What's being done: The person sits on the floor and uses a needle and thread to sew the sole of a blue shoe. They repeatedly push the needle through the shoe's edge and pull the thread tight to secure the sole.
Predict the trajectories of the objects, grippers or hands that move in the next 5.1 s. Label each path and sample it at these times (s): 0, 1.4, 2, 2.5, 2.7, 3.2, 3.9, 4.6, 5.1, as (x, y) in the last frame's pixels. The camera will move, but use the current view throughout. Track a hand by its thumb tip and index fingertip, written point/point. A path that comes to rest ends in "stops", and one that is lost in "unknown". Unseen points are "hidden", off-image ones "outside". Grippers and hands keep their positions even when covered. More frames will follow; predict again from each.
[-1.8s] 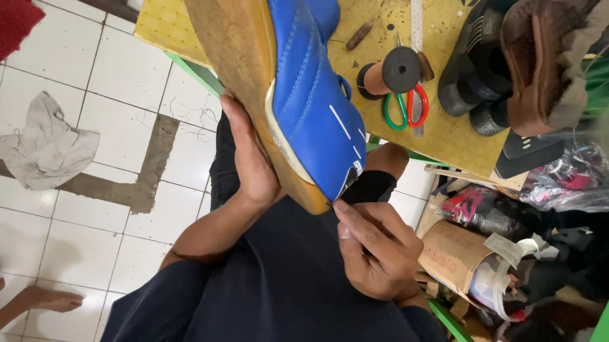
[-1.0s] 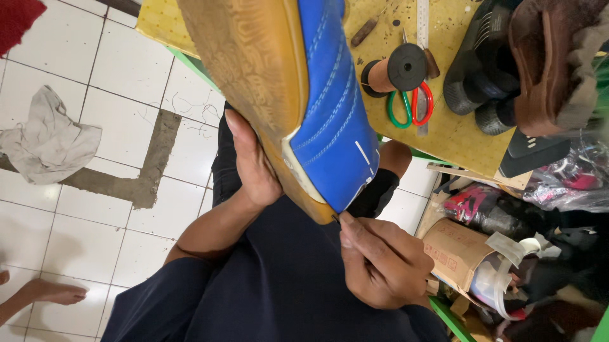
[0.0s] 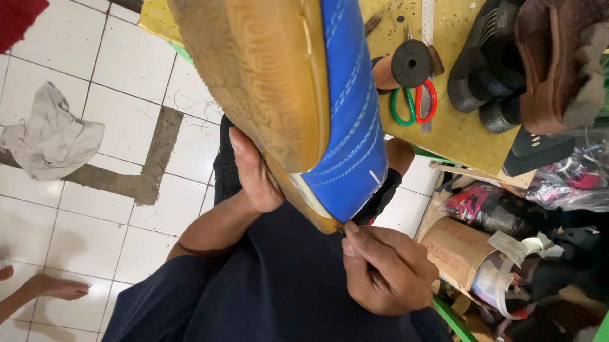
blue shoe with gum sole: (290, 100) (322, 104) (324, 104) (327, 104) (332, 104) (349, 105) (372, 106) (362, 113) (341, 111)
wooden-handled awl tool: (341, 231) (378, 256) hidden hidden hidden hidden hidden hidden hidden
left hand: (232, 142)/(288, 100) (249, 148)/(294, 112) (252, 134)/(282, 103) (259, 127)/(286, 98) (254, 132)/(293, 115) (263, 147)/(304, 126) (268, 169)/(283, 120) (268, 166)/(270, 152) (264, 186)/(267, 137)
right hand: (350, 236)/(354, 236) (359, 232)/(363, 230) (356, 228)/(362, 227) (356, 226)/(359, 222) (356, 222)/(359, 221) (356, 225)/(362, 227) (359, 229)/(363, 232) (357, 229)/(362, 231) (356, 223)/(365, 230)

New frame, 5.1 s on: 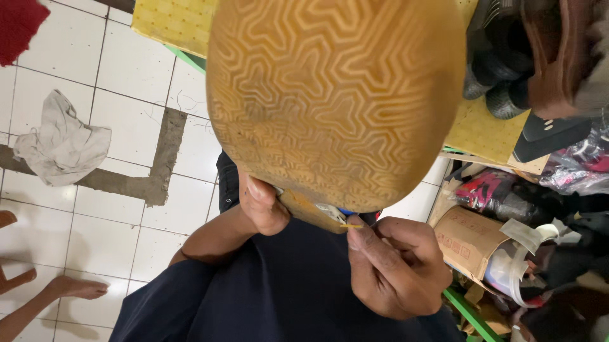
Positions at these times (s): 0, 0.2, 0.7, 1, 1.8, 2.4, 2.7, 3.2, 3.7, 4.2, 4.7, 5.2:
blue shoe with gum sole: (333, 109) (335, 110) (310, 105) (301, 106) (314, 108) (312, 105) (310, 105) (313, 104) (314, 103) (294, 102) (261, 148) (336, 127)
wooden-handled awl tool: hidden hidden hidden hidden hidden (383, 246) (386, 241) (367, 202) (371, 199) (412, 203) (462, 160) (434, 189)
left hand: (258, 189)/(259, 139) (261, 185)/(275, 148) (259, 192)/(261, 138) (259, 196)/(256, 148) (274, 192)/(266, 155) (278, 195)/(280, 158) (281, 193)/(287, 151) (290, 198)/(305, 154) (296, 200)/(309, 163) (289, 190)/(287, 153) (306, 182)/(315, 168) (319, 160)/(317, 157)
right hand: (352, 224)/(361, 232) (355, 222)/(362, 227) (354, 221)/(361, 222) (355, 220)/(364, 221) (360, 216)/(369, 217) (366, 218)/(372, 206) (370, 208)/(374, 205) (375, 214)/(380, 206) (382, 214)/(383, 207) (353, 208)/(399, 164) (453, 160)/(436, 170) (371, 223)/(355, 133)

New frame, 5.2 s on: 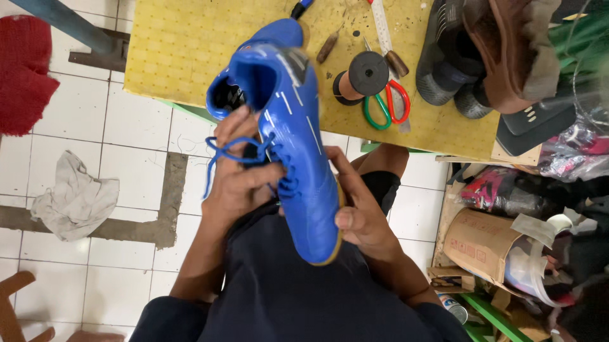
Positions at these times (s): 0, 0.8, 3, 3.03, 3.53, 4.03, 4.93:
blue shoe with gum sole: (297, 152) (210, 125) (216, 171) (217, 170) (226, 166) (236, 163) (238, 156)
wooden-handled awl tool: (389, 195) (355, 244) hidden hidden hidden hidden hidden
left hand: (291, 183)/(289, 180) (235, 223)/(290, 122) (296, 205)/(286, 243) (297, 212)/(287, 243) (293, 212)/(278, 209) (316, 225)/(311, 220) (273, 243)/(324, 157)
right hand: (331, 233)/(313, 155) (332, 224)/(332, 200) (333, 221)/(332, 208) (333, 221)/(332, 207) (334, 222)/(333, 209) (335, 219)/(337, 207) (338, 224)/(338, 213)

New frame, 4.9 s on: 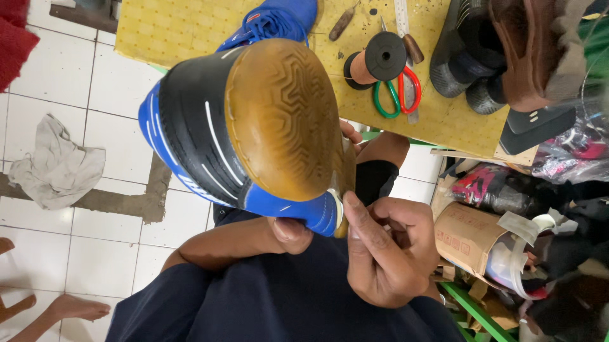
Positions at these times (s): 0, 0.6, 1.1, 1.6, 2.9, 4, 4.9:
blue shoe with gum sole: (252, 135) (259, 134) (286, 146) (290, 111) (286, 196) (278, 166) (343, 210)
wooden-handled awl tool: hidden hidden hidden (422, 155) (421, 15) (353, 9) (353, 9)
left hand: (288, 235)/(344, 143) (286, 233)/(350, 148) (294, 230)/(366, 162) (254, 114)/(318, 110) (276, 191)/(299, 195) (287, 201)/(252, 156) (332, 228)/(340, 227)
right hand: (353, 216)/(356, 204) (355, 215)/(357, 206) (364, 216)/(365, 204) (424, 170)/(410, 156) outside (475, 68)/(473, 63) (336, 227)/(369, 191)

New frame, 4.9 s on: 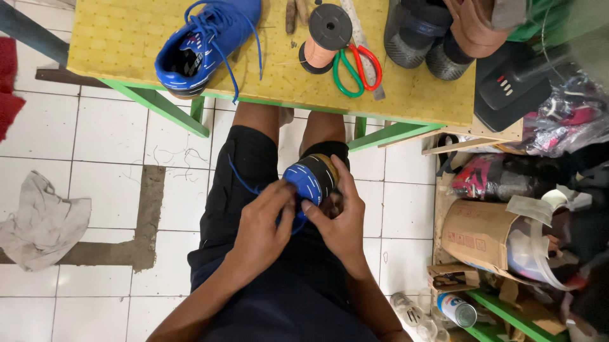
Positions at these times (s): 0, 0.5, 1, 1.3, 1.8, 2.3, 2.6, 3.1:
blue shoe with gum sole: (309, 185) (322, 188) (326, 176) (301, 176) (250, 176) (258, 175) (268, 177) (276, 176)
left hand: (299, 205)/(308, 203) (316, 208)/(303, 205) (319, 194)/(303, 191) (298, 185)/(285, 185) (245, 188)/(246, 182) (262, 183)/(263, 178) (267, 176)/(266, 172) (274, 174)/(273, 167)
right hand: (306, 208)/(335, 162) (324, 212)/(351, 165) (326, 189)/(351, 152) (320, 171)/(328, 144) (249, 166)/(257, 143) (254, 152)/(260, 136) (270, 143)/(268, 134) (285, 138)/(276, 135)

